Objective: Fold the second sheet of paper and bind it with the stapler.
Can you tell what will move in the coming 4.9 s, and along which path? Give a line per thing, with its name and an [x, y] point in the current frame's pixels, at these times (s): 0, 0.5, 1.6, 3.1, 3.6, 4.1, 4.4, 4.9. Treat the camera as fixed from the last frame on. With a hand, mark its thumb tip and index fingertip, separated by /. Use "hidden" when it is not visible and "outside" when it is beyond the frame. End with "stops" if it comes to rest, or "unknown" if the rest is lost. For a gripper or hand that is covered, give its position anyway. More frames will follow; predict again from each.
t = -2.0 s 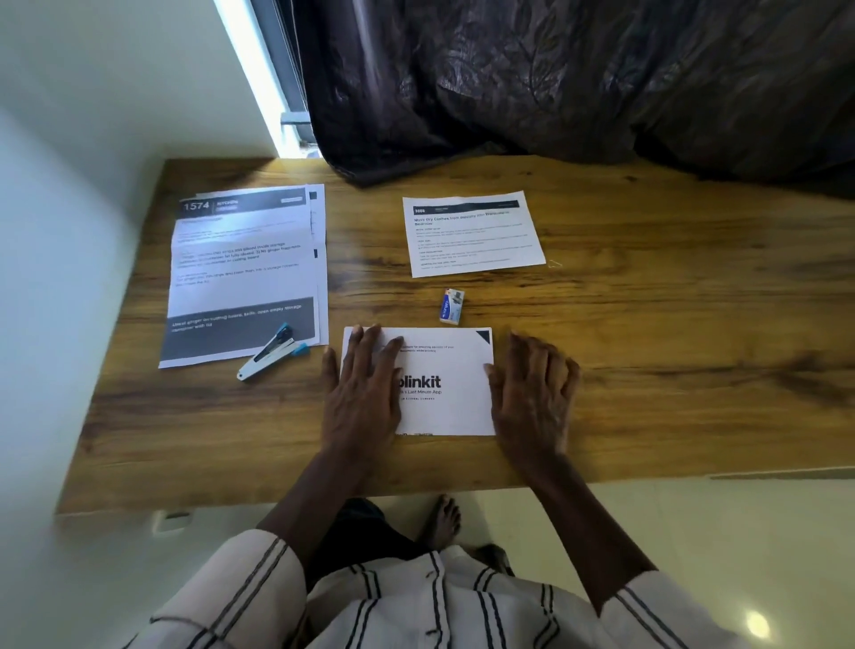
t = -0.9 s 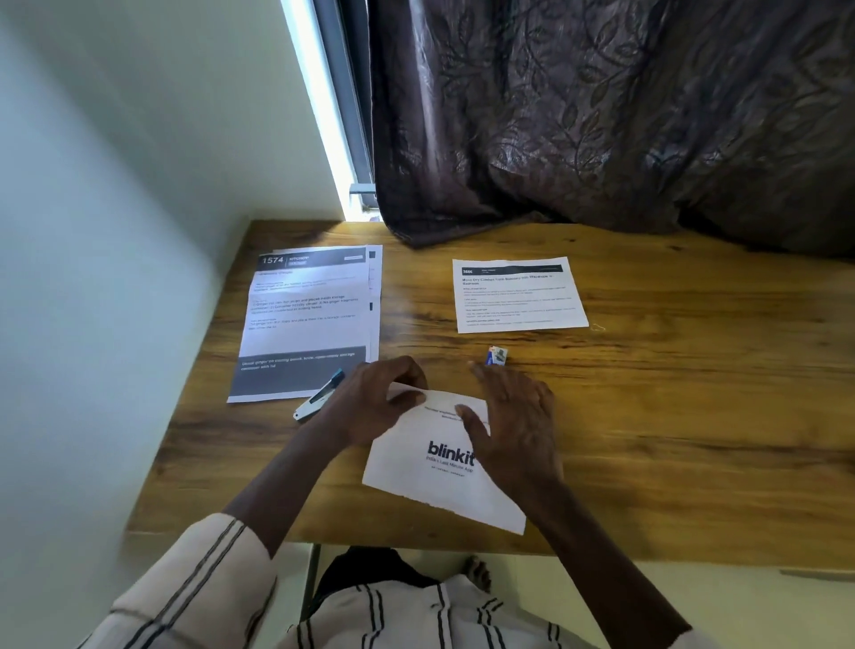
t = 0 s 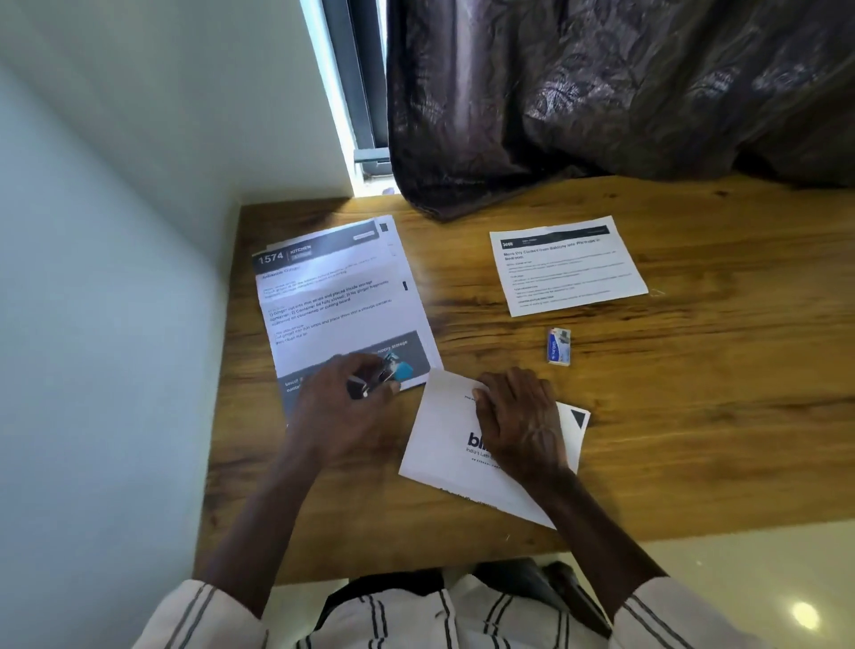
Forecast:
folded white blinkit sheet: [486, 446] [485, 445] [489, 447] [491, 427] [545, 305] [569, 269] [559, 273] [562, 265]
white and blue stapler: [378, 375] [423, 355] [434, 358] [420, 356] [359, 363] stops
left hand: [396, 383]/[386, 364] [430, 368]/[439, 346] [444, 376]/[446, 362] [454, 363]/[449, 348] [476, 251]/[485, 250] [508, 239]/[494, 241] [504, 242]/[486, 241] [507, 232]/[482, 239]
right hand: [481, 394]/[487, 383] [481, 391]/[486, 373] [434, 390]/[453, 364] [468, 345]/[471, 354] [633, 276]/[641, 267] [614, 224]/[624, 224] [608, 228]/[616, 225] [624, 210]/[621, 216]

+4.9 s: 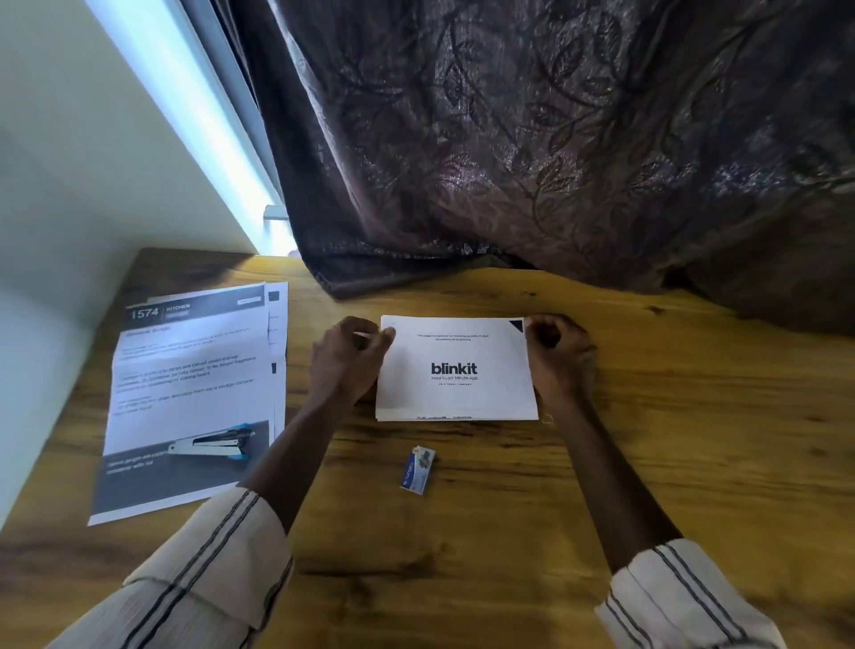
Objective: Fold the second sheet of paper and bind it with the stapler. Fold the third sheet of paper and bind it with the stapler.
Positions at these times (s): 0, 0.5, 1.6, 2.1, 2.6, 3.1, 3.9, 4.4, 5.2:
white and blue stapler: [211, 443] [224, 446] [176, 531] stops
1574 Kitchen printed sheet: [188, 395] [188, 395] [199, 393] [211, 394] [202, 395] [142, 394] [267, 385] [269, 388] [272, 368]
left hand: [389, 326]/[373, 326] [200, 476]/[212, 423] [114, 443]/[97, 417] [133, 374]/[123, 370] [127, 359]/[112, 364] [30, 351]/[39, 347] [179, 432]/[182, 431] [195, 403]/[207, 394] [179, 393]/[181, 408]
right hand: [527, 321]/[526, 325] [303, 422]/[298, 416] [244, 397]/[283, 371] [249, 402]/[289, 375] [238, 400]/[284, 377] [245, 362]/[299, 359] [300, 439]/[322, 433] [325, 398]/[336, 388] [306, 389]/[334, 390]

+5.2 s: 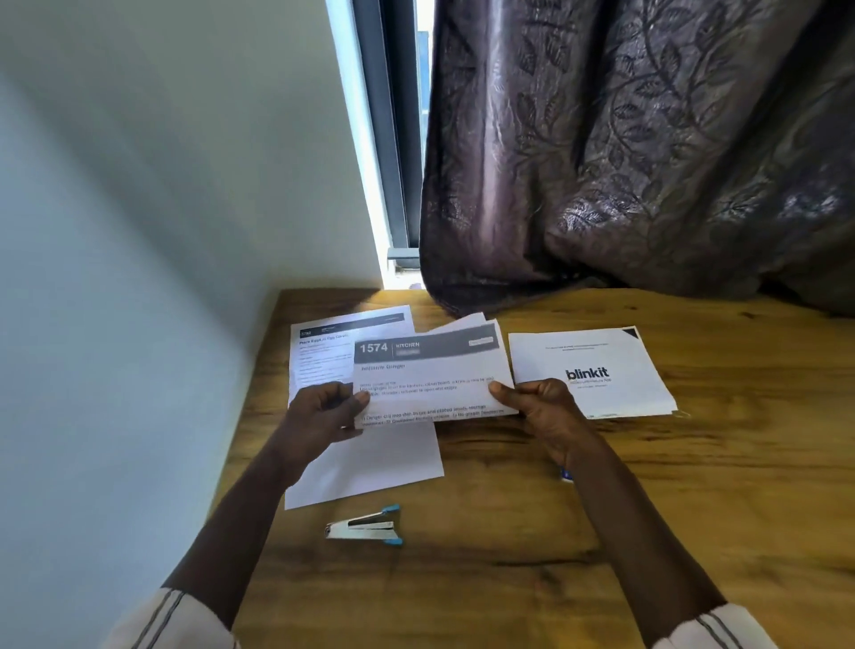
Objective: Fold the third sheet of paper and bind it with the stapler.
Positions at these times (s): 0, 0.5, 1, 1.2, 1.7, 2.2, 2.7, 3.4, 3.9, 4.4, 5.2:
1574 Kitchen printed sheet: [433, 376] [430, 395] [432, 393] [434, 399] [447, 437] [446, 447] [434, 446] [445, 447] [425, 443] [416, 428] [422, 426]
left hand: [366, 397]/[362, 413] [382, 429]/[365, 395] [379, 386]/[363, 352] [376, 391]/[372, 354] [377, 409]/[391, 361] [385, 409]/[396, 374] [386, 379]/[387, 379] [392, 394]/[398, 382] [382, 387]/[387, 379] [373, 378]/[375, 376] [367, 382]/[370, 378]
right hand: [484, 385]/[488, 393] [480, 395]/[482, 377] [489, 413]/[479, 389] [493, 399]/[488, 381] [506, 413]/[528, 334] [505, 411]/[510, 386] [496, 399]/[491, 379] [494, 380]/[493, 378] [475, 386]/[478, 385] [483, 380]/[480, 372] [486, 398]/[485, 371]

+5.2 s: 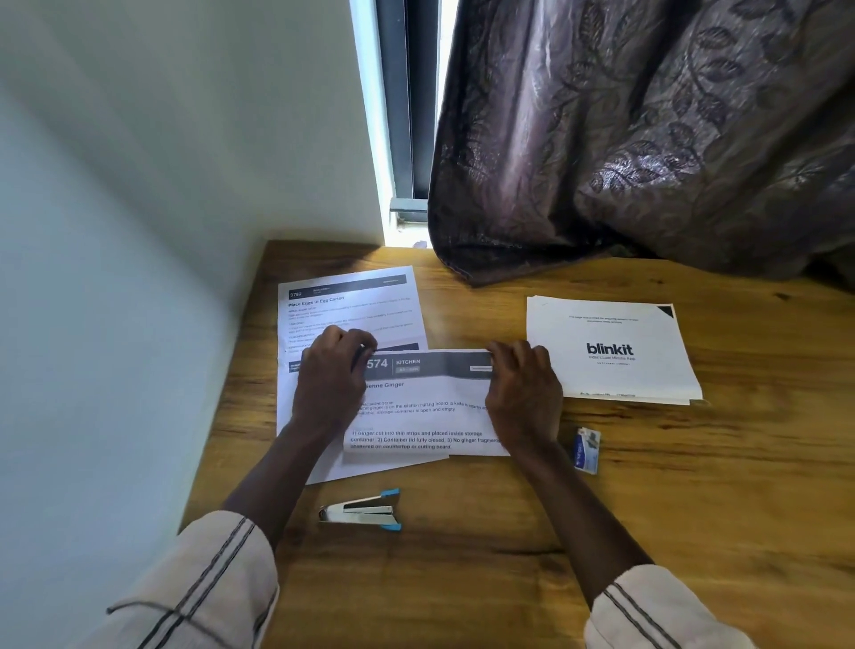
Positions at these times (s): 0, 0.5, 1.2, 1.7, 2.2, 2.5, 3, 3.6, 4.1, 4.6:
white and blue stapler: [362, 511] [362, 511] [362, 511] [362, 511] [362, 511] [362, 511] [362, 511] [320, 555] [322, 451] [351, 406]
left hand: [366, 353]/[369, 348] [403, 346]/[399, 322] [466, 397]/[458, 355] [455, 405]/[455, 358] [394, 401]/[392, 367] [392, 401]/[393, 367] [402, 408]/[394, 370] [353, 542]/[311, 500] [330, 454]/[336, 433] [374, 419]/[360, 392]
right hand: [494, 375]/[495, 346] [494, 375]/[488, 349] [483, 373]/[488, 338] [453, 393]/[456, 352] [456, 405]/[460, 366] [437, 391]/[463, 360] [434, 394]/[453, 358] [417, 401]/[430, 365] [415, 402]/[429, 366] [385, 387]/[407, 351]

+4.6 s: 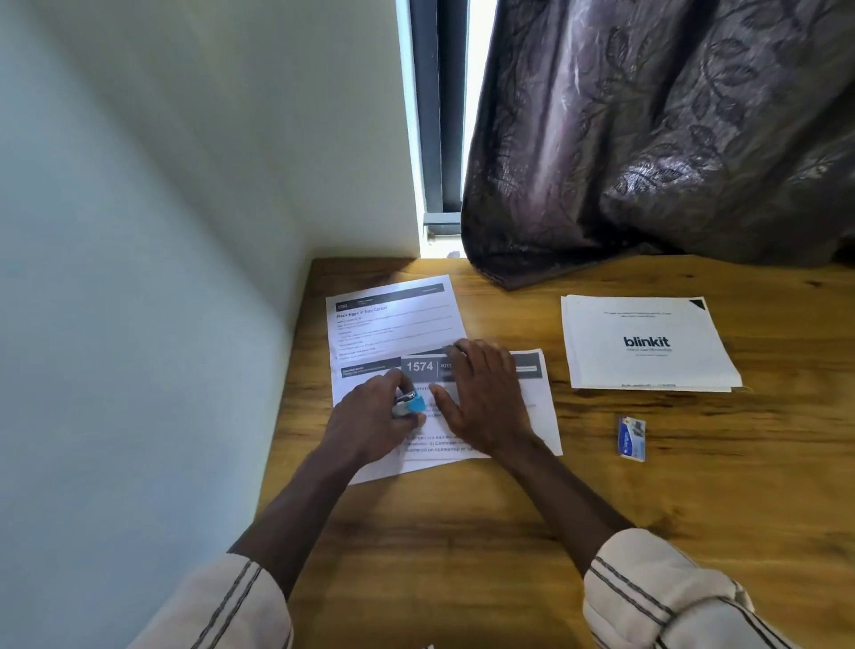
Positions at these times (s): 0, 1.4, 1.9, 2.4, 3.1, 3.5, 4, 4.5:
white and blue stapler: [405, 404] [398, 368] [406, 371] [406, 367] [368, 375] [366, 380] stops
1574 Kitchen printed sheet: [477, 403] [476, 404] [479, 402] [480, 402] [477, 405] [525, 400] [664, 365] [637, 334]
left hand: [426, 416]/[410, 392] [416, 381]/[410, 342] [414, 388]/[415, 352] [417, 381]/[411, 357] [389, 377]/[371, 359] [432, 365]/[443, 357] [608, 338]/[612, 338] [597, 322]/[593, 320]
right hand: [432, 387]/[451, 352] [441, 372]/[445, 351] [441, 372]/[446, 346] [422, 389]/[443, 358] [439, 374]/[446, 359] [510, 364]/[514, 337] [720, 317]/[711, 291] [729, 328]/[735, 316]

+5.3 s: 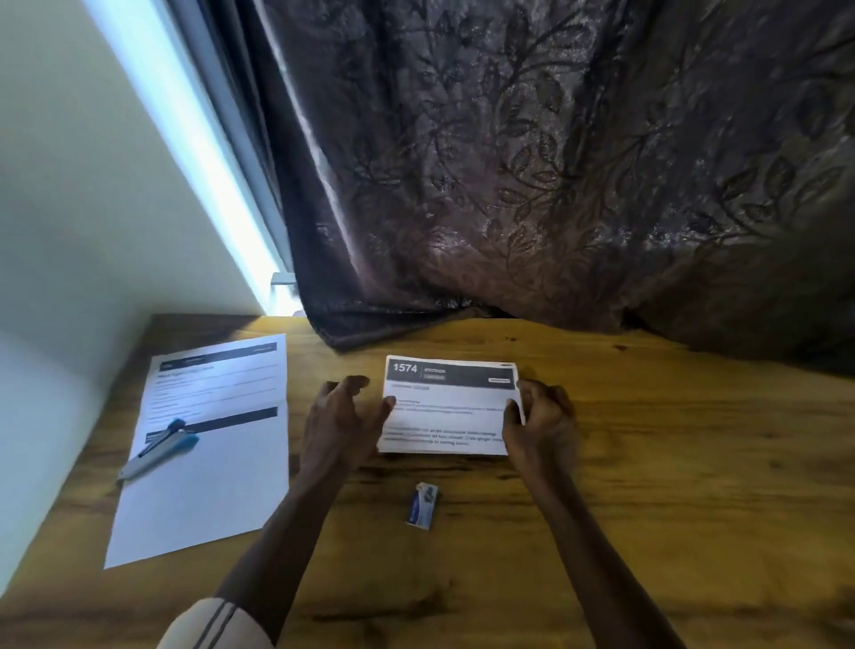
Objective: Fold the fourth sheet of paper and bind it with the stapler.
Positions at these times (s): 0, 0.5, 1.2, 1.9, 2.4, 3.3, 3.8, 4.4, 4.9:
white and blue stapler: [158, 451] [162, 448] [118, 471] hidden hidden [131, 465] stops
printed sheet with two thin dark bars: [207, 438] [207, 438] [246, 437] [240, 434] [249, 341] [287, 472] [291, 467] [278, 438] [271, 480]
left hand: [393, 398]/[366, 378] [173, 468]/[151, 431] [94, 490]/[95, 472] [170, 385]/[151, 377] [162, 390]/[176, 375] [230, 499]/[201, 449] [236, 451]/[206, 451] [200, 418]/[212, 419] [221, 421]/[236, 402]
right hand: [508, 404]/[517, 388] [223, 474]/[242, 430] [252, 435]/[304, 413] [280, 434]/[290, 431] [291, 407]/[306, 380] [325, 476]/[359, 437] [315, 458]/[357, 427] [300, 444]/[340, 388] [302, 454]/[308, 412]

